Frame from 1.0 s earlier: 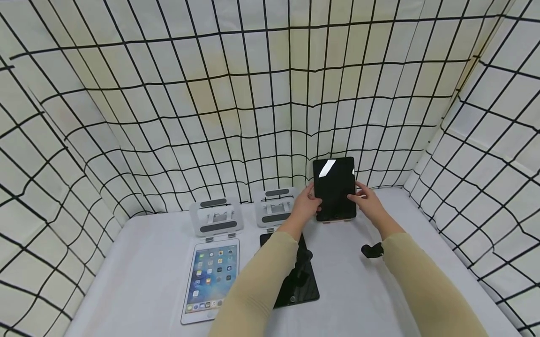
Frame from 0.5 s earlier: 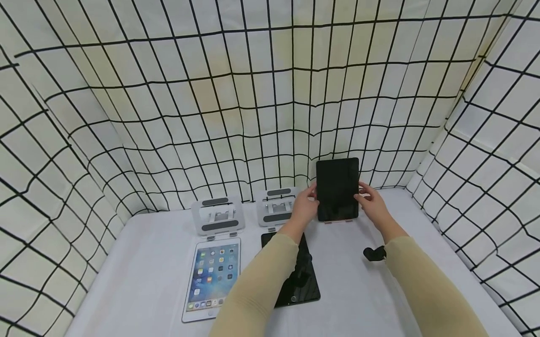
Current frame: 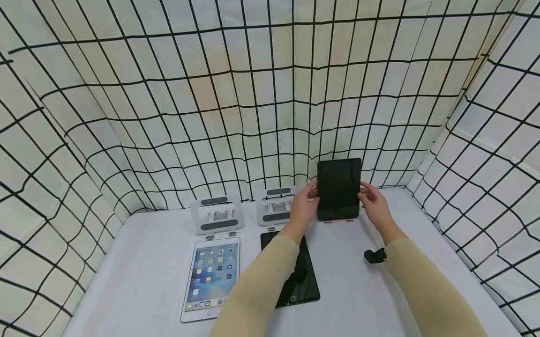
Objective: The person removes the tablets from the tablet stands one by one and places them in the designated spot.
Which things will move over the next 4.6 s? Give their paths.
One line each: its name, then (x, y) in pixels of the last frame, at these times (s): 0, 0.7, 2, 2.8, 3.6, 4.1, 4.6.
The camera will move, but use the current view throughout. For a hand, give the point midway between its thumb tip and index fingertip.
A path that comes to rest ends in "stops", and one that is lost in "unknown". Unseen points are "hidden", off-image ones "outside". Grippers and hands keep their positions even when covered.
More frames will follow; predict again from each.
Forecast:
black tablet: (339, 190) (339, 189) (341, 192) (341, 211) (347, 237) (353, 249) (356, 256)
left hand: (307, 188) (306, 185) (308, 188) (306, 206) (310, 230) (315, 242) (317, 249)
right hand: (349, 186) (349, 185) (352, 186) (352, 202) (356, 226) (363, 239) (364, 244)

